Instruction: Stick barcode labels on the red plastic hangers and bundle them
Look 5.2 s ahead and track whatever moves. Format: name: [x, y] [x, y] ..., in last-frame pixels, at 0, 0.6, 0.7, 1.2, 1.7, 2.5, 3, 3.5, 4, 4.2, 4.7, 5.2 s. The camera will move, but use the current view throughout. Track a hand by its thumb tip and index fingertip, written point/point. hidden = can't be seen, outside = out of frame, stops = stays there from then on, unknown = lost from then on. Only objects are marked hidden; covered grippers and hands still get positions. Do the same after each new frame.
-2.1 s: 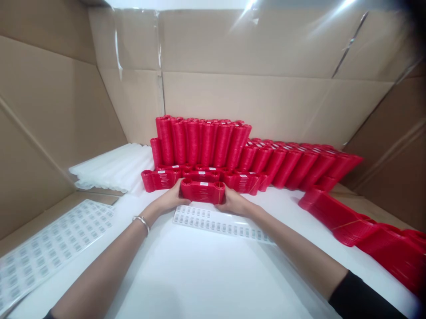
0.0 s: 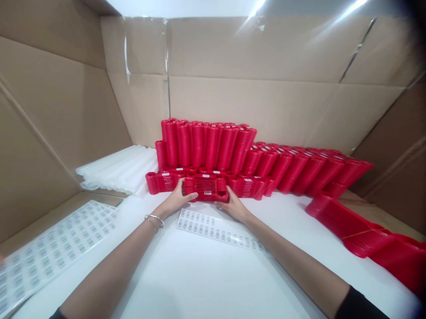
banded bundle of labeled red hangers: [205, 189] [204, 188] [204, 188] [207, 192] [207, 195] [207, 195] [207, 198] [209, 201] stops
left hand: [197, 194]/[190, 178] [196, 185]/[192, 178] [196, 185]/[193, 178] [201, 194]/[192, 176] [200, 196]/[197, 185] [195, 196]/[196, 187] [196, 189]/[195, 185] [198, 190]/[197, 187] stops
right hand: [214, 202]/[216, 185] [211, 202]/[212, 185] [212, 198]/[213, 185] [217, 194]/[217, 183] [219, 201]/[216, 183] [218, 205]/[216, 190] [218, 201]/[214, 187] [225, 192]/[222, 193] [224, 193]/[223, 197] [223, 194]/[222, 196] [233, 198]/[229, 199] [228, 192]/[231, 199]

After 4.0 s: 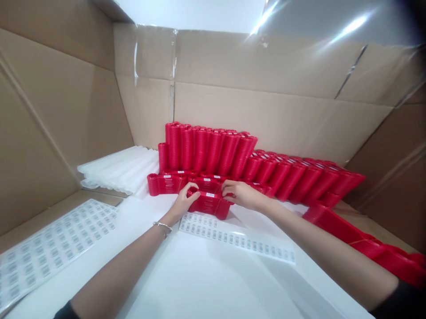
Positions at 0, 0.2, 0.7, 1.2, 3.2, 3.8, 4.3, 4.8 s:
banded bundle of labeled red hangers: [209, 205] [209, 204] [208, 205] [210, 204] [175, 189] stops
thick stack of red plastic hangers: [333, 226] [333, 226] [333, 226] [333, 226] [333, 226] outside [327, 226] [241, 202]
right hand: [225, 197]/[224, 202] [224, 198]/[223, 201] [234, 203]/[230, 204] [229, 197]/[231, 204] unknown

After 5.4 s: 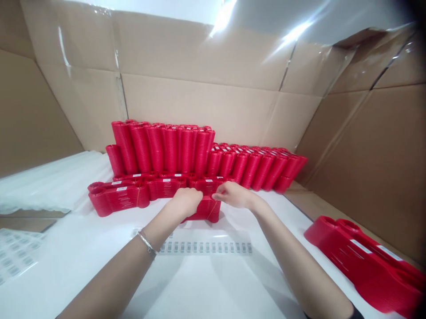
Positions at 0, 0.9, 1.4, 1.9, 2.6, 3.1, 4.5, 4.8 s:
thick stack of red plastic hangers: [203, 206] [200, 201] [199, 197] [200, 190] [204, 207] [194, 209] [199, 223] [200, 221]
left hand: [193, 206]/[197, 204] [195, 206]/[194, 203] [194, 202]/[195, 196] [195, 199]/[196, 197] [195, 206]/[196, 197] [218, 196]/[219, 173] [174, 233]/[179, 231] [179, 232]/[181, 232]
right hand: [213, 198]/[224, 202] [221, 205]/[212, 198] [215, 205]/[207, 192] [213, 201]/[207, 185] [227, 216]/[215, 221] [180, 234]/[173, 237] [209, 254]/[205, 251] [209, 251]/[207, 248]

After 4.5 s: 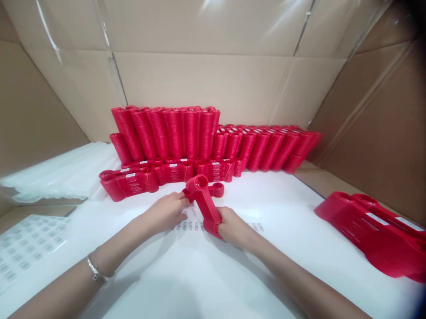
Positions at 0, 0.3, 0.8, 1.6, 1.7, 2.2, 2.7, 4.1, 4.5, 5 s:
thick stack of red plastic hangers: [207, 206] [208, 204] [207, 201] [207, 204] [207, 204] [204, 212] [215, 193] [202, 222] [201, 228] [201, 227]
small white barcode label: hidden hidden [211, 210] [212, 211] [211, 211] [205, 212] [215, 204] [212, 272] [214, 277] [208, 272]
left hand: [184, 214]/[189, 212] [189, 213]/[191, 212] [210, 206]/[206, 211] [212, 208]/[209, 212] [211, 207]/[209, 211] [201, 194]/[197, 189] [193, 193]/[202, 180] [191, 195]/[196, 182] [196, 207]/[193, 208] [191, 206]/[193, 204]
right hand: [219, 230]/[215, 228] [219, 228]/[217, 225] [224, 226]/[218, 223] [222, 227]/[216, 223] [222, 227]/[216, 223] [221, 235]/[214, 231] [232, 212]/[218, 201] [212, 248]/[216, 240] [205, 246]/[203, 243] [210, 241]/[205, 241]

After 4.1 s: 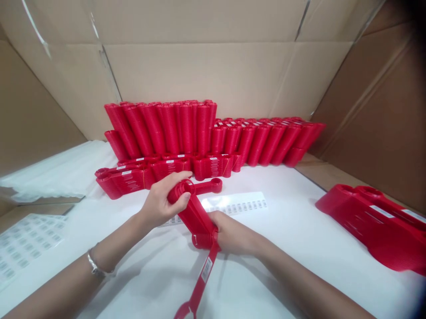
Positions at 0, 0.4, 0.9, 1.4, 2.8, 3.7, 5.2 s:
thick stack of red plastic hangers: [196, 218] [195, 224] [196, 223] [219, 194] [213, 201] [213, 200] [207, 201]
small white barcode label: [207, 269] [209, 273] [203, 268] [216, 219] [211, 228] [208, 228] [204, 233]
left hand: [186, 191]/[190, 178] [190, 203]/[186, 204] [184, 202]/[186, 200] [188, 195]/[189, 197] [192, 207]/[192, 210] [211, 200]/[207, 207] [194, 185]/[187, 176]
right hand: [207, 244]/[211, 236] [200, 242]/[198, 239] [205, 237]/[200, 237] [235, 208]/[222, 204] [229, 214]/[219, 211] [230, 215]/[218, 205] [226, 219]/[211, 209]

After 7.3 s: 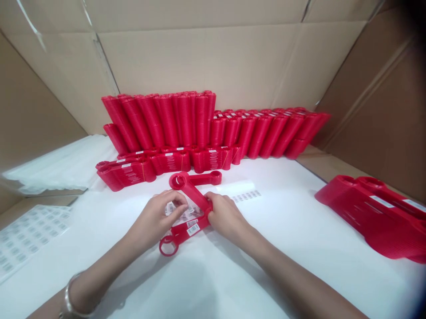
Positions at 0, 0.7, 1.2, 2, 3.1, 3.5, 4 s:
small white barcode label: [189, 208] [195, 204] [194, 204] [191, 202] [192, 215] [192, 210] [186, 218]
left hand: [188, 205]/[186, 210] [191, 202]/[189, 203] [192, 203]/[190, 206] [166, 187]/[172, 179] [170, 199]/[169, 200] [164, 190]/[158, 191] [191, 203]/[187, 209]
right hand: [215, 215]/[205, 209] [213, 217]/[205, 212] [214, 217]/[203, 211] [213, 214]/[196, 201] [219, 215]/[204, 206] [217, 212]/[204, 203] [213, 217]/[201, 207]

